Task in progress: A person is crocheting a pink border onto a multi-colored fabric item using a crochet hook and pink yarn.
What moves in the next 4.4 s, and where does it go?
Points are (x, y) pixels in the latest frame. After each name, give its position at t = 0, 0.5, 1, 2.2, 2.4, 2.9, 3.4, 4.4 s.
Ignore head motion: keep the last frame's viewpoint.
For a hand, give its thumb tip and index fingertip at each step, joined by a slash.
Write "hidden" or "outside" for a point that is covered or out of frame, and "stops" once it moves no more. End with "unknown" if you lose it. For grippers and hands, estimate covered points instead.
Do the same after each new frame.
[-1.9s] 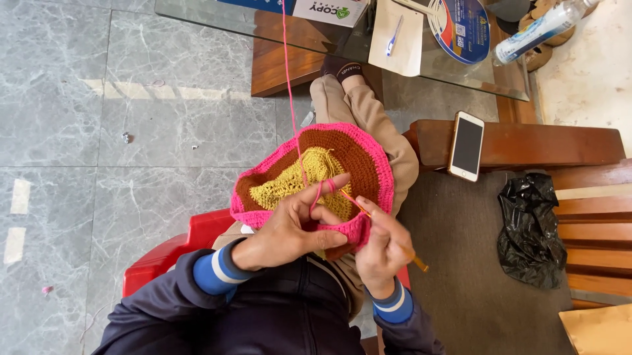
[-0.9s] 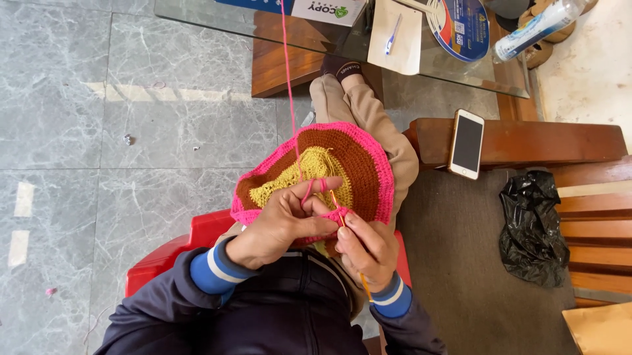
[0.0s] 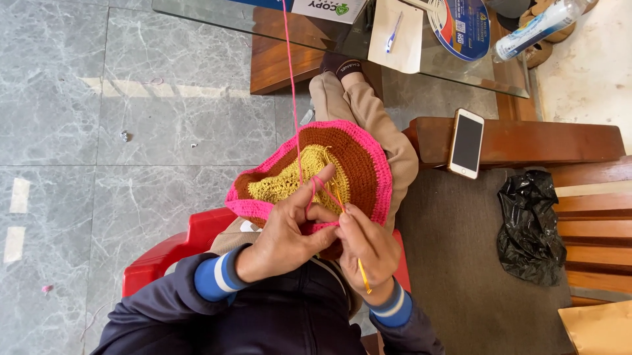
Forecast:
orange crochet hook: (354, 244) (392, 248) (377, 225) (363, 235) (374, 232) (401, 244) (398, 250) (387, 231)
left hand: (340, 229)/(330, 166) (329, 227)/(340, 181) (340, 233)/(343, 172) (347, 242)/(330, 162) (343, 245)/(337, 166) (335, 237)/(340, 167) (337, 235)/(343, 172) (338, 237)/(349, 190)
right hand: (342, 228)/(343, 219) (387, 242)/(378, 234) (375, 222)/(363, 217) (352, 233)/(350, 221) (373, 233)/(360, 219) (400, 243)/(392, 230) (394, 252)/(386, 236) (391, 230)/(374, 231)

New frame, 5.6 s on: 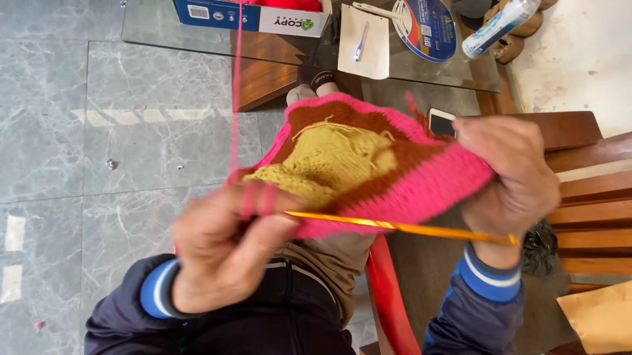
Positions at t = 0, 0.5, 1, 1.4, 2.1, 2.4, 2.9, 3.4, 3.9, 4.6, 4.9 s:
yellow, brown and pink crocheted hat: (351, 168) (310, 184) (302, 179) (300, 178) (299, 181) stops
orange crochet hook: (400, 227) (390, 217) (348, 233) (382, 210) (354, 223) (375, 211) (373, 231) (361, 268) (350, 241) (343, 250) (351, 243)
pink yarn strand: (236, 118) (275, 119) (269, 127) (262, 129) (263, 129) (260, 130) (259, 132) (258, 130) (261, 129) stops
left hand: (294, 217)/(298, 202) (350, 221)/(350, 226) (326, 227)/(312, 170) (319, 231)/(323, 181) (325, 248)/(321, 179) (316, 240)/(324, 188) (314, 233)/(323, 195) (314, 230)/(319, 194) (322, 239)/(327, 201) (320, 230)/(319, 187) (318, 235)/(320, 186)
right hand: (445, 154)/(454, 140) (365, 216)/(357, 207) (334, 218)/(330, 211) (381, 206)/(370, 205) (345, 222)/(342, 215) (373, 207)/(360, 205) (348, 227)/(341, 221) (341, 253)/(338, 243) (332, 235)/(330, 227) (327, 235)/(327, 225) (337, 239)/(335, 228)

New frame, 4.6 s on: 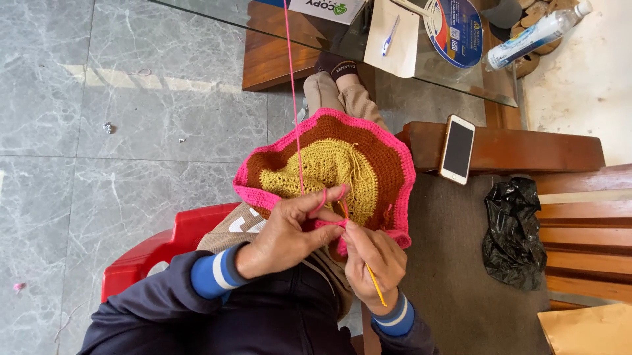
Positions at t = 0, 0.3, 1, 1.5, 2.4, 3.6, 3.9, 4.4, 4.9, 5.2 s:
yellow, brown and pink crocheted hat: (324, 176) (323, 176) (323, 175) (323, 175) (323, 177) (325, 193) (324, 191) (324, 185) stops
orange crochet hook: (363, 253) (373, 248) (383, 248) (383, 245) (373, 237) (402, 257) (388, 243) (392, 240) (368, 250) (401, 259)
left hand: (342, 230)/(346, 185) (340, 235)/(346, 185) (341, 239)/(345, 183) (340, 235)/(348, 201) (341, 241)/(347, 222) (305, 223)/(284, 242) (330, 209)/(321, 144) (349, 244)/(325, 157) (343, 249)/(340, 171) (337, 243)/(344, 176)
right hand: (348, 236)/(350, 226) (359, 241)/(357, 230) (368, 239)/(364, 227) (369, 234)/(362, 228) (353, 234)/(358, 229) (402, 255)/(388, 257) (391, 238)/(375, 239) (389, 240)/(383, 232) (363, 250)/(359, 241) (393, 256)/(392, 242)

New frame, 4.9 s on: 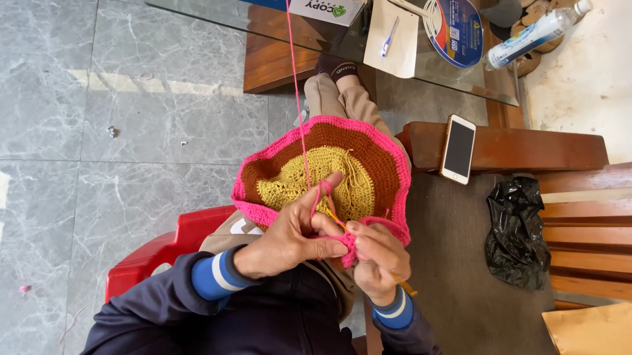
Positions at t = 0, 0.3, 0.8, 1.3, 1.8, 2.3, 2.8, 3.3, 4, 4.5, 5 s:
orange crochet hook: (369, 250) (401, 260) (395, 269) (400, 253) (393, 236) (395, 238) (397, 252) (370, 238) (397, 229) (363, 247) (384, 226)
left hand: (344, 250)/(341, 173) (337, 244)/(345, 177) (337, 255)/(354, 191) (333, 252)/(355, 206) (343, 250)/(350, 188) (330, 250)/(355, 206) (324, 253)/(352, 213) (349, 248)/(350, 189) (316, 230)/(341, 227) (350, 245)/(337, 179) (340, 240)/(348, 195)
right hand: (364, 251)/(360, 242) (394, 257)/(392, 243) (386, 269)/(379, 258) (401, 252)/(388, 248) (395, 236)/(383, 232) (396, 239)/(387, 237) (396, 252)/(387, 246) (369, 235)/(360, 232) (406, 223)/(393, 225) (353, 236)/(350, 227) (391, 228)/(381, 221)

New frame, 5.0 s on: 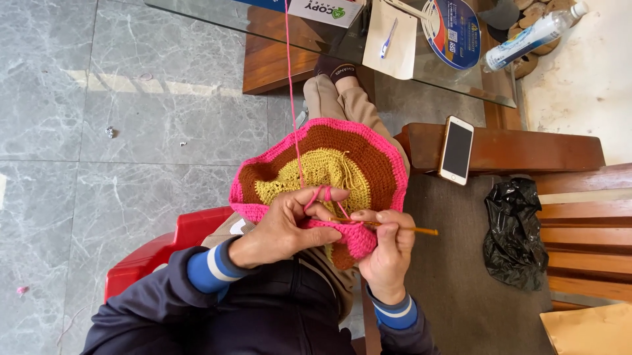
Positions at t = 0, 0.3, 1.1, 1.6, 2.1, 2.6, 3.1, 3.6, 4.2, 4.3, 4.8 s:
orange crochet hook: (383, 225) (384, 219) (388, 258) (370, 240) (366, 243) (401, 243) (368, 243) (363, 247) (392, 261) stops
left hand: (340, 238)/(348, 193) (336, 236)/(345, 207) (332, 225)/(325, 223) (343, 240)/(333, 171) (340, 245)/(339, 179) (335, 235)/(345, 183) (344, 245)/(341, 177) (338, 241)/(352, 205) (325, 239)/(344, 205) (321, 239)/(341, 211) (322, 247)/(348, 213)
right hand: (390, 226)/(381, 219) (396, 212)/(381, 215) (388, 255)/(385, 247) (365, 237)/(357, 229) (363, 243)/(356, 234) (404, 239)/(394, 236) (360, 239)/(355, 229) (359, 245)/(353, 236) (390, 264)/(383, 246) (393, 264)/(384, 249) (387, 266)/(378, 250)

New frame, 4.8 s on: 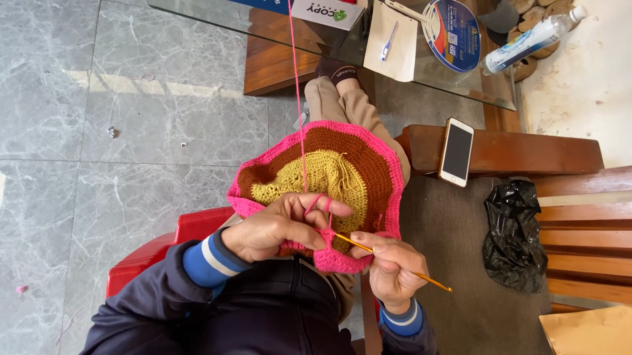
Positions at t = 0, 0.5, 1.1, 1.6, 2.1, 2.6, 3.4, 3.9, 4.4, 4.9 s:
orange crochet hook: (392, 261) (387, 234) (381, 224) (390, 223) (391, 222) (393, 223) (391, 225) (388, 226) (384, 221) (393, 227)
left hand: (324, 246)/(349, 212) (342, 240)/(351, 196) (341, 235)/(348, 196) (340, 242)/(349, 205) (338, 245)/(352, 209) (338, 248)/(354, 213) (342, 243)/(345, 234) (338, 233)/(337, 242) (338, 239)/(344, 236) (337, 239)/(341, 243)
right hand: (388, 265)/(379, 249) (394, 232)/(379, 230) (389, 222)/(372, 221) (397, 220)/(383, 220) (396, 220)/(391, 209) (400, 220)/(394, 213) (394, 221)/(387, 216) (395, 219)/(388, 215) (394, 216)/(387, 212) (400, 224)/(391, 217)

